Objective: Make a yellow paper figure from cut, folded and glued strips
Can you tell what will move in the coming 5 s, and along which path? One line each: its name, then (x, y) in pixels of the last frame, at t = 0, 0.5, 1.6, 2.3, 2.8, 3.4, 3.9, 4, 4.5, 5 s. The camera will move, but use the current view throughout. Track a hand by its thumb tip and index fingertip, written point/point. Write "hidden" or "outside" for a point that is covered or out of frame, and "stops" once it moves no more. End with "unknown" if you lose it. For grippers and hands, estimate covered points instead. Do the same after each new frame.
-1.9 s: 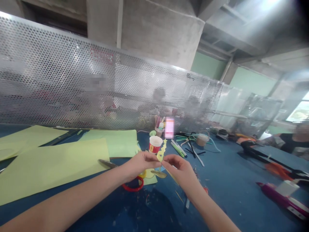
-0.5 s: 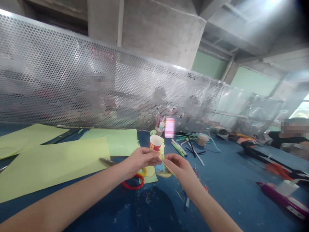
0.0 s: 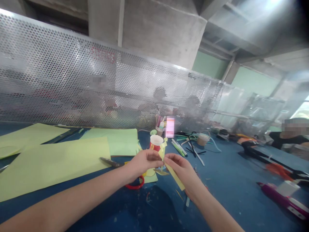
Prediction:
yellow folded paper figure: (162, 155) (162, 155) (163, 154) (161, 146) (166, 156) (164, 158) (162, 154) (161, 153) (158, 147) (158, 146)
left hand: (166, 165)/(162, 161) (164, 164)/(161, 161) (164, 165)/(160, 150) (161, 157)/(159, 152) (167, 168)/(168, 166) (166, 165)/(162, 162) (164, 161)/(160, 160) (163, 160)/(158, 159) (160, 153)/(157, 154) (160, 157)/(161, 155)

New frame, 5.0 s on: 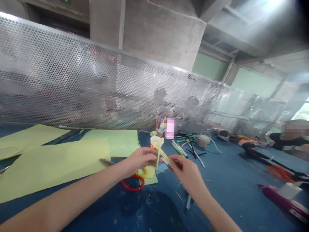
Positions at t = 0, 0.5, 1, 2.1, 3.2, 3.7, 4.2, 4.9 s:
yellow folded paper figure: (158, 148) (161, 155) (162, 147) (162, 161) (166, 146) (162, 146) stops
left hand: (160, 158)/(161, 156) (158, 162)/(156, 159) (160, 157)/(158, 154) (159, 164)/(161, 162) (159, 154)/(157, 144) (158, 151)/(159, 145) (159, 150)/(161, 147) (159, 150)/(159, 148)
right hand: (170, 160)/(168, 161) (166, 167)/(162, 163) (168, 163)/(172, 161) (161, 169)/(161, 174) (167, 149)/(166, 148) (165, 154)/(164, 149) (162, 150)/(161, 149) (160, 151)/(160, 149)

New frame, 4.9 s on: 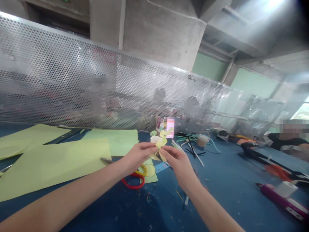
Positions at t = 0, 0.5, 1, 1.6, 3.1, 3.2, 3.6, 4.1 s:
yellow folded paper figure: (160, 144) (158, 143) (158, 141) (159, 140) (162, 137) (161, 137) (161, 140) (161, 140)
blue hot glue gun: (195, 188) (195, 188) (197, 190) (210, 161) (199, 160) (199, 161) (193, 165) (192, 165)
right hand: (161, 150)/(160, 148) (161, 152)/(160, 150) (201, 198)/(207, 196) (204, 176)/(199, 175) (192, 167)/(181, 173) (192, 167)/(183, 173) (189, 172)/(181, 180) (187, 172)/(181, 179)

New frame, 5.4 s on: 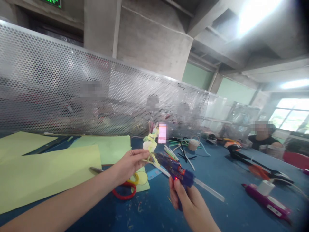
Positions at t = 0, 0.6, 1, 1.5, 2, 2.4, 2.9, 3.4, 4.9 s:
yellow folded paper figure: (152, 147) (152, 147) (152, 148) (152, 147) (151, 147) (151, 147) (154, 154) (156, 155) (154, 183)
blue hot glue gun: (177, 171) (177, 171) (177, 171) (176, 172) (189, 170) (182, 186) (180, 197) stops
left hand: (151, 155)/(151, 153) (151, 154)/(150, 153) (151, 154)/(150, 153) (151, 154)/(151, 154) (150, 154)/(150, 154) (150, 155)/(151, 154) (154, 159)/(154, 157) (153, 161)/(152, 158) (154, 160)/(157, 172)
right hand: (173, 179)/(173, 201) (173, 179)/(174, 199) (172, 178)/(173, 198) (171, 179)/(176, 201) (186, 177)/(177, 185) (186, 194)/(187, 187) (156, 161)/(154, 158) (154, 159)/(154, 159) (158, 180)/(159, 183)

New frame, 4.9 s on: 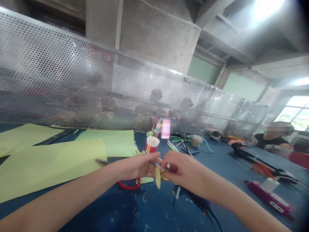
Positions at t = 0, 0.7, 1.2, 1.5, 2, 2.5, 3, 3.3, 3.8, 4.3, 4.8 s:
yellow folded paper figure: (160, 175) (178, 172) (173, 174) (165, 151) (162, 149) (161, 149) (164, 146) stops
left hand: (160, 154)/(163, 165) (165, 173)/(166, 154) (159, 162)/(167, 162) (163, 161)/(161, 158) (163, 161)/(161, 159) (161, 158)/(159, 156) (161, 155)/(157, 152) (161, 155)/(160, 148) (161, 155)/(160, 144) (164, 158)/(162, 150) (163, 158)/(162, 149)
right hand: (164, 172)/(165, 176) (164, 162)/(169, 166) (162, 158)/(164, 161) (168, 153)/(166, 151) (167, 155)/(164, 154) (166, 155)/(161, 154) (165, 156)/(165, 156) (164, 155)/(165, 156) (163, 156)/(162, 154) (164, 155)/(161, 153) (164, 155)/(164, 152)

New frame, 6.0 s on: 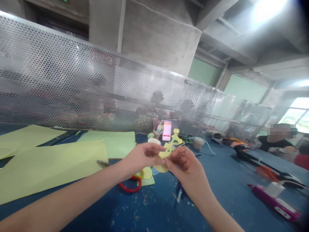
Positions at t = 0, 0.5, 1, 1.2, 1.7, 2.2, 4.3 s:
yellow folded paper figure: (168, 149) (169, 148) (160, 145) stops
blue hot glue gun: (181, 189) (181, 189) (181, 189) (190, 187) hidden hidden hidden
left hand: (165, 162)/(164, 151) (165, 162)/(164, 151) (161, 156)/(159, 149) (161, 157)/(159, 151) (160, 154)/(158, 149) (160, 155)/(158, 149) (159, 155)/(157, 147)
right hand: (167, 159)/(174, 157) (165, 160)/(172, 158) (193, 192)/(193, 182) (194, 194)/(192, 188) (201, 182)/(193, 180) unknown

